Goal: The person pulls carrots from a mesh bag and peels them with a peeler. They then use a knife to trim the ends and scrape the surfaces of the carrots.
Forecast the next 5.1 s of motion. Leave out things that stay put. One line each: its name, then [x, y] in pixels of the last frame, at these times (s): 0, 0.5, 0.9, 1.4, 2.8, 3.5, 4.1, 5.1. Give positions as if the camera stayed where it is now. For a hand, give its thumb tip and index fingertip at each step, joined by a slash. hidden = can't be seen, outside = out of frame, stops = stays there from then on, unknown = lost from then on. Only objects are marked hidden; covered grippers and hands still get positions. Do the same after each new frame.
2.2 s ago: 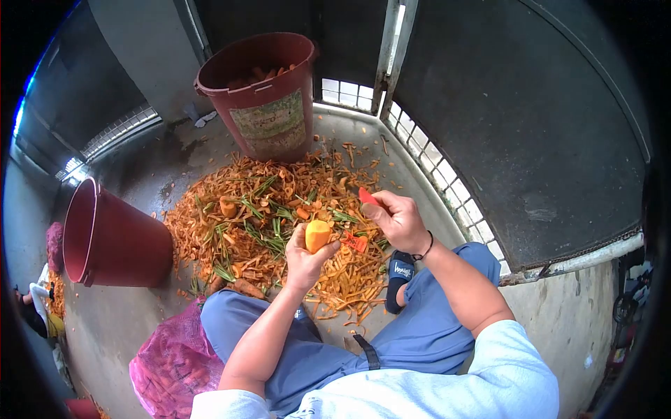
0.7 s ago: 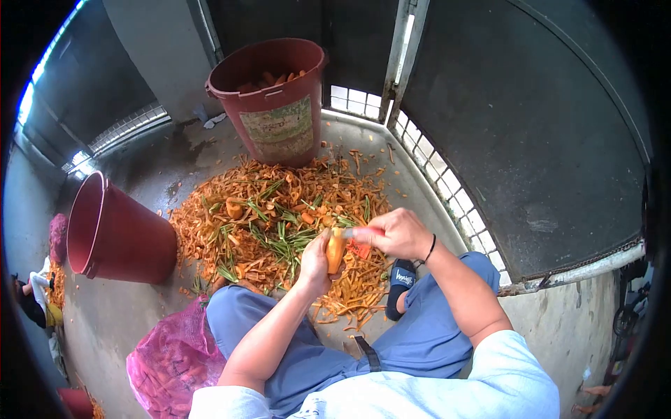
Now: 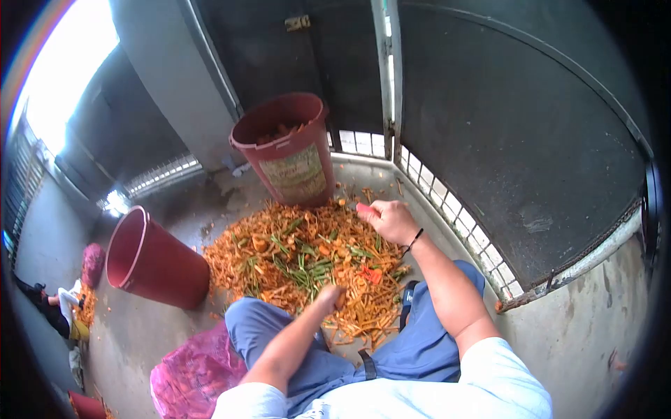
short peeled carrot: [340, 300] [265, 120] hidden hidden hidden hidden hidden hidden
red-handled knife: [364, 209] [370, 208] [346, 254] [365, 299] [383, 293] [388, 295] hidden hidden
pink mesh bag of carrots: [195, 375] [195, 375] [195, 375] [206, 375] [206, 360] [201, 359] [197, 355] [191, 348]
left hand: [346, 284]/[346, 289] [246, 151]/[252, 149] [257, 353]/[257, 353] [230, 355]/[226, 351] [229, 354]/[228, 353] [242, 386]/[242, 387] [227, 359]/[224, 360] [240, 347]/[239, 348]
right hand: [361, 213]/[372, 215] [365, 215]/[380, 218] [343, 259]/[356, 255] [357, 303]/[364, 298] [369, 297]/[376, 293] [370, 300]/[376, 296] [365, 301]/[371, 296] [355, 312]/[362, 307]

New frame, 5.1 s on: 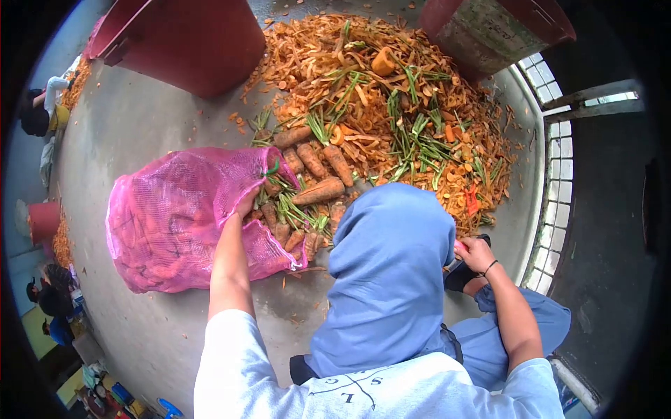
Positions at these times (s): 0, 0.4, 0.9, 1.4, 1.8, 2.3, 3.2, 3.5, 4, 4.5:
orange Y-shaped peeler: [472, 201] [472, 201] [471, 200] [483, 201] [566, 214] [561, 223] [545, 240] [527, 249] [539, 229] [532, 256]
long tapered carrot: hidden hidden [268, 206] [352, 141] [547, 150] [548, 205] [508, 202] [506, 221] [507, 226] [511, 237]
pink mesh bag of carrots: [194, 220] [224, 220] [228, 289] stops
left hand: [258, 187]/[255, 184] [273, 196]/[253, 187] [277, 209]/[265, 199] [354, 148]/[353, 113] [559, 107]/[549, 115] [540, 191]/[542, 183] [517, 188]/[512, 194] [514, 200]/[513, 213] [518, 208]/[514, 217] [519, 220]/[515, 232]
right hand: [456, 250]/[462, 248] [447, 251]/[453, 247] [471, 203]/[480, 197] [483, 203]/[489, 205] [575, 226]/[570, 222] [574, 236]/[568, 230] [560, 253]/[559, 247] [546, 268]/[550, 259] [556, 247]/[558, 243] [552, 275]/[553, 263]

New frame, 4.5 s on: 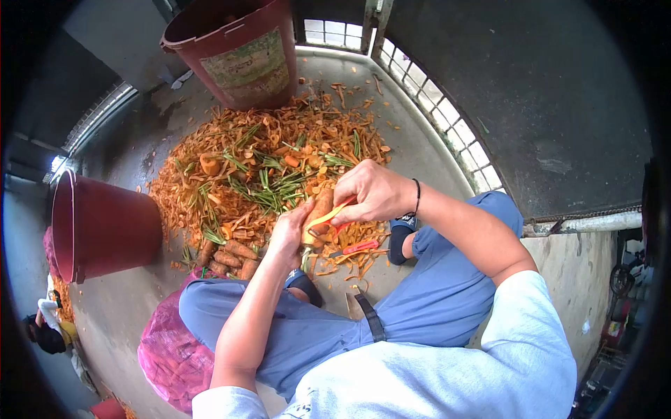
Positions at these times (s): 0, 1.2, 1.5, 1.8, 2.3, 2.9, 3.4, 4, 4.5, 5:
orange Y-shaped peeler: [326, 220] [320, 224] [336, 203] [353, 169] [341, 191] [361, 154] [319, 227] [319, 222] [367, 134] [320, 221]
long tapered carrot: [319, 216] [313, 216] [315, 222] [307, 218] [310, 221] [307, 225] [309, 216] [307, 213] [307, 221] [310, 212]
right hand: [337, 223]/[336, 210] [327, 225]/[325, 214] [337, 207]/[341, 197] [355, 170]/[364, 162] [344, 191]/[354, 183] [361, 156]/[370, 147] [325, 229]/[320, 219] [323, 226]/[324, 214] [365, 141]/[376, 133] [323, 222]/[324, 213]

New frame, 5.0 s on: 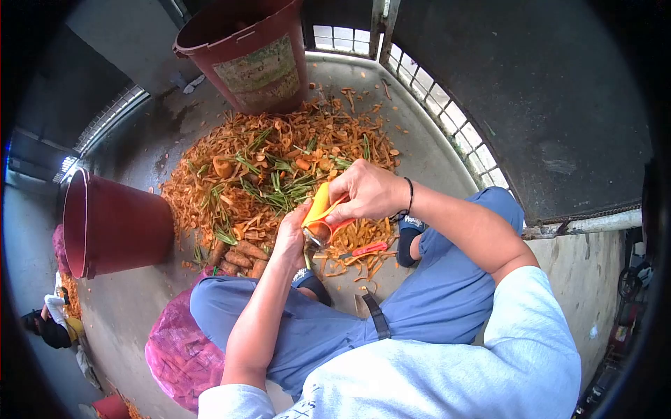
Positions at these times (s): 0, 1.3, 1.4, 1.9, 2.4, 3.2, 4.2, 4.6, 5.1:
orange Y-shaped peeler: [328, 218] [354, 162] [329, 207] [358, 156] [321, 231] [325, 228] [378, 135] [326, 227] [334, 206]
long tapered carrot: [319, 211] [311, 215] [311, 213] [320, 225] [315, 213] stops
left hand: [305, 196]/[323, 199] [298, 201]/[319, 208] [297, 201]/[320, 205] [311, 206]/[325, 215] [301, 201]/[320, 199] [303, 201]/[320, 203] [304, 205]/[323, 213] stops
right hand: [331, 219]/[332, 211] [365, 162]/[375, 154] [344, 207]/[351, 195] [363, 156]/[373, 145] [328, 228]/[327, 216] [329, 224]/[330, 214] [376, 135]/[386, 127] [332, 223]/[337, 210] [347, 204]/[353, 190]

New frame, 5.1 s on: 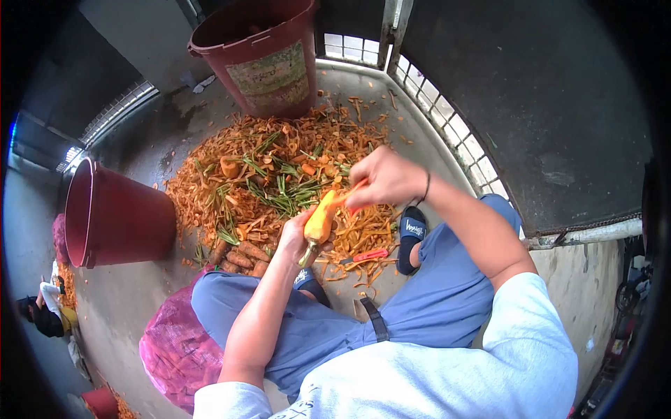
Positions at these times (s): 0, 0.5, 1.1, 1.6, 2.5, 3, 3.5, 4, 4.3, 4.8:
red-handled knife: [366, 256] [366, 256] [366, 256] [366, 256] [366, 256] [356, 261] [361, 206] [332, 206] [348, 167] [331, 203]
orange Y-shaped peeler: [349, 198] [385, 145] [338, 214] [358, 179] [360, 194] [360, 202] [360, 212] stops
long tapered carrot: [322, 218] [323, 223] [326, 212] [331, 219] [310, 207] [330, 212] [324, 229] [329, 223] stops
left hand: [311, 206]/[329, 212] [313, 209]/[331, 216] [312, 204]/[330, 201] [319, 208]/[332, 208] [304, 191]/[310, 188] [316, 194]/[329, 199] [320, 206]/[327, 211] [349, 233]/[338, 214] [349, 231]/[338, 216] [337, 216]/[335, 210]
right hand: [354, 205]/[360, 192] [387, 146]/[399, 142] [342, 219]/[345, 207] [360, 181]/[368, 171] [361, 194]/[364, 196] [368, 261]/[368, 256] [378, 220]/[375, 201] [359, 216]/[355, 195] [362, 178]/[378, 170] [355, 211]/[382, 199]

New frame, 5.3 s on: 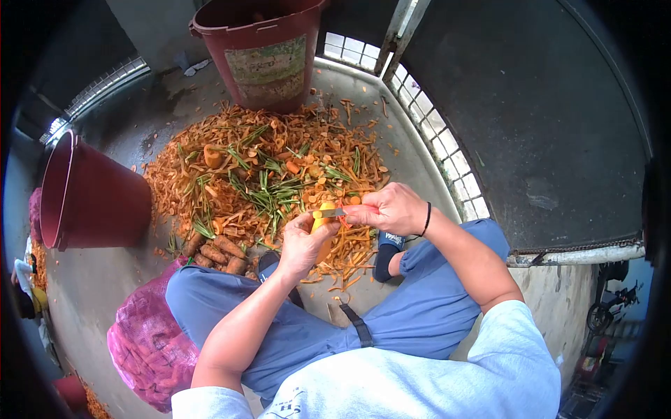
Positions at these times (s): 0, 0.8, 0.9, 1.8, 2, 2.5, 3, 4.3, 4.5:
red-handled knife: [344, 212] [386, 176] [370, 193] [381, 169] [371, 202] [396, 167] [358, 205] [389, 137] [352, 201]
long tapered carrot: [323, 225] [318, 221] [321, 220] [310, 215] [303, 216] [323, 223] [316, 215] [331, 215] [318, 207]
left hand: [335, 224]/[333, 214] [334, 231]/[325, 211] [339, 229]/[328, 211] [326, 218]/[311, 207] [321, 216]/[301, 201] [343, 231]/[326, 210] [293, 198]/[313, 191] [315, 202]/[334, 216] [302, 198]/[322, 208]
right hand: [350, 220]/[371, 218] [359, 198]/[371, 199] [347, 220]/[359, 211] [367, 179]/[386, 196] [355, 230]/[372, 213] [351, 179]/[356, 181] [326, 237]/[321, 204] [368, 154]/[367, 174] [351, 209]/[368, 208]

